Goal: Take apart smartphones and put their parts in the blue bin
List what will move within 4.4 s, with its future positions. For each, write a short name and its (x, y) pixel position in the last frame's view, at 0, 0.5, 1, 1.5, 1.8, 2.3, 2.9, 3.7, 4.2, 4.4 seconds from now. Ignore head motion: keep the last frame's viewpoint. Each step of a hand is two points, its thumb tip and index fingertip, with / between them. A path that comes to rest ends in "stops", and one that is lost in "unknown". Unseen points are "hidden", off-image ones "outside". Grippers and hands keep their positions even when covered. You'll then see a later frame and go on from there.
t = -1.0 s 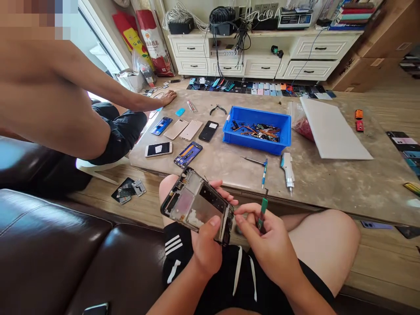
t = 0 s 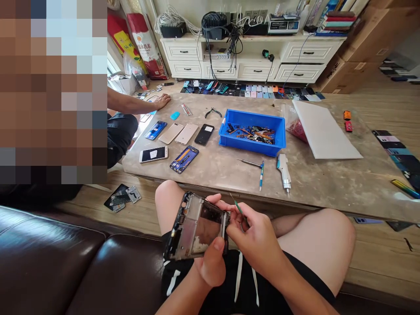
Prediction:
opened smartphone chassis: (203, 223) (196, 211) (198, 211) (212, 207) (212, 210) (208, 212) (209, 212) (215, 216) (219, 218) (220, 218)
green pry tool: (239, 210) (278, 172) (291, 138) (334, 253) (312, 269) (301, 271) (303, 269) (296, 268) (303, 265) (309, 268)
small green circuit board: hidden (222, 228) (221, 235) (234, 235) (234, 239) (230, 237) (228, 227) (227, 217) (233, 221) (233, 222)
small black speaker module: hidden (213, 243) (202, 247) (214, 247) (213, 250) (209, 250) (207, 242) (206, 229) (215, 231) (214, 231)
right hand: (231, 223)/(236, 227) (257, 180)/(260, 186) (279, 134)/(275, 144) (309, 252)/(292, 238) (272, 261)/(266, 250) (264, 264)/(258, 255) (269, 259)/(262, 250) (259, 251)/(251, 239) (261, 250)/(255, 242) (267, 250)/(262, 245)

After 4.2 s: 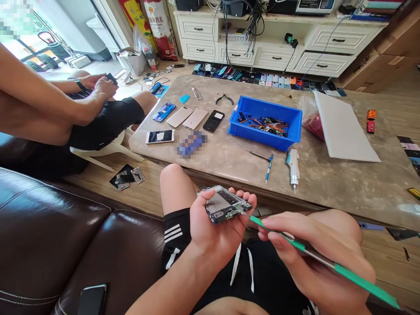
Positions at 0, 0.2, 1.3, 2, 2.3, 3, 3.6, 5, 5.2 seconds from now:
opened smartphone chassis: (224, 203) (225, 203) (215, 198) (217, 197) (216, 196) (217, 194) (223, 195) stops
green pry tool: (316, 255) (323, 259) (301, 271) (309, 254) (306, 249) (307, 261) (311, 261) (295, 224) (262, 179)
small green circuit board: (239, 207) (238, 207) (238, 219) (240, 220) (239, 220) (237, 219) (240, 220) (237, 220) (238, 216)
small black speaker module: (219, 214) (218, 214) (225, 223) (226, 222) (225, 221) (223, 221) (226, 221) (222, 221) (221, 217)
left hand: (218, 190)/(228, 188) (219, 190)/(230, 189) (221, 191)/(228, 186) (223, 192)/(230, 186) (223, 191)/(230, 186) (221, 186)/(233, 181) (226, 187)/(238, 186) stops
right hand: (268, 237)/(264, 227) (275, 238)/(271, 231) (258, 230)/(246, 223) (255, 224)/(245, 223) (255, 224)/(246, 223) (258, 228)/(244, 223) (261, 226)/(247, 226) (252, 222)/(244, 223) (242, 210)/(241, 212)

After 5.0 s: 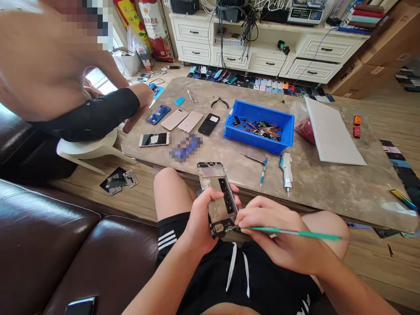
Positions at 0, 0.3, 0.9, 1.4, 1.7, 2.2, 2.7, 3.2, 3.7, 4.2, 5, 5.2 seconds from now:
opened smartphone chassis: (218, 198) (217, 200) (218, 200) (222, 194) (221, 196) (219, 198) (218, 203) (220, 204) (223, 205) (218, 200) (206, 193) (210, 198)
green pry tool: (290, 232) (258, 185) (324, 113) (310, 150) (294, 185) (296, 244) (283, 244) (289, 249) (277, 212) (298, 199) (301, 137) (314, 162)
small green circuit board: (233, 227) (234, 223) (288, 113) hidden hidden hidden hidden hidden hidden hidden hidden hidden
small black speaker module: (219, 228) (218, 224) (216, 224) (220, 218) (220, 221) (215, 218) (216, 225) (224, 229) (229, 221) (247, 208) hidden hidden
left hand: (223, 192)/(235, 189) (222, 193)/(232, 188) (221, 194)/(234, 192) (224, 186)/(238, 183) (223, 189)/(238, 186) (217, 187)/(235, 187) (219, 191)/(235, 190) (225, 196)/(237, 196) (227, 196)/(239, 198) (219, 191)/(233, 191) (204, 186)/(230, 179) (207, 190)/(235, 182)
right hand: (249, 229)/(240, 231) (238, 216)/(237, 219) (290, 113)/(289, 115) (270, 155)/(264, 159) (274, 168)/(256, 188) (261, 240)/(254, 232) (255, 242)/(244, 233) (243, 236)/(231, 227) (238, 222)/(234, 225) (250, 201)/(245, 204) (315, 123)/(299, 134) (312, 157)/(313, 147)

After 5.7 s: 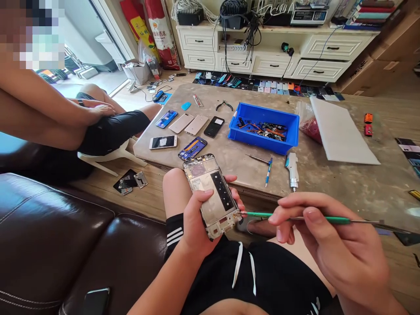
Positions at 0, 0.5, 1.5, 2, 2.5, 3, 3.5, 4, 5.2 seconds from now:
opened smartphone chassis: (211, 194) (211, 196) (214, 197) (216, 198) (220, 199) (217, 199) (216, 200) (205, 202) (204, 200)
green pry tool: (305, 219) (299, 236) (300, 226) (300, 228) (290, 216) (282, 207) (310, 225) (296, 218) (276, 206)
left hand: (213, 190)/(234, 178) (215, 195)/(235, 181) (216, 193)/(235, 181) (221, 195)/(237, 185) (226, 201)/(240, 190) (219, 201)/(231, 187) (217, 201)/(233, 185) (215, 212)/(225, 189) (213, 208)/(223, 186)
right hand: (302, 212)/(284, 203) (264, 228)/(258, 223) (270, 222)/(259, 217) (266, 226)/(257, 220) (264, 218)/(257, 222) (263, 209)/(259, 216) (281, 217)/(271, 218) (265, 213)/(259, 213) (265, 201)/(260, 206)

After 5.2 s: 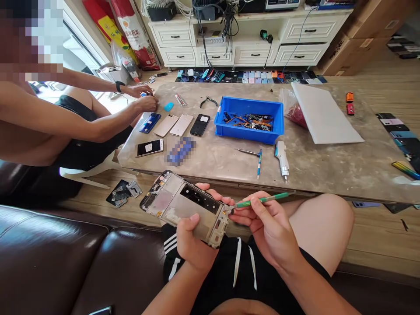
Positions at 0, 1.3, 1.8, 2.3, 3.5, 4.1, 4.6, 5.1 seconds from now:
opened smartphone chassis: (186, 207) (190, 206) (193, 207) (192, 201) (197, 200) (201, 214) (210, 211) (224, 217)
green pry tool: (264, 200) (245, 203) (245, 196) (246, 192) (292, 210) (281, 109) (287, 124) (311, 182)
left hand: (197, 214)/(206, 189) (211, 211)/(207, 190) (214, 211)/(211, 191) (205, 204)/(207, 184) (201, 197)/(210, 179) (199, 216)/(221, 199) (208, 218)/(232, 198) (222, 228)/(255, 214)
right hand: (252, 197)/(248, 203) (227, 207)/(222, 200) (227, 205)/(227, 205) (229, 203)/(230, 207) (260, 198)/(259, 195) (271, 108)/(273, 110) unknown

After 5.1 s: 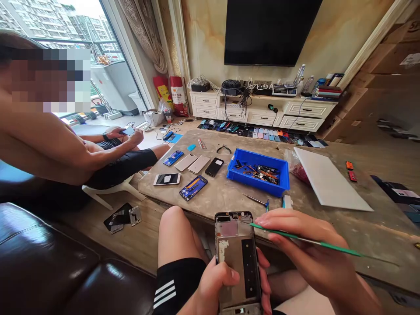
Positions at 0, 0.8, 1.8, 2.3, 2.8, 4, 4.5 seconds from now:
opened smartphone chassis: (237, 262) (242, 277) (239, 278) (237, 279) (237, 281) (228, 272) hidden
green pry tool: (308, 242) (327, 266) (310, 286) (314, 254) (318, 265) (279, 262) (273, 283)
left hand: (236, 273)/(265, 266) (241, 305)/(277, 290) unknown
right hand: (271, 235)/(263, 228) (281, 253)/(270, 248) (267, 257)/(255, 254) (270, 248)/(265, 246) (269, 252)/(263, 248) (247, 243)/(236, 239) (244, 251)/(235, 243)

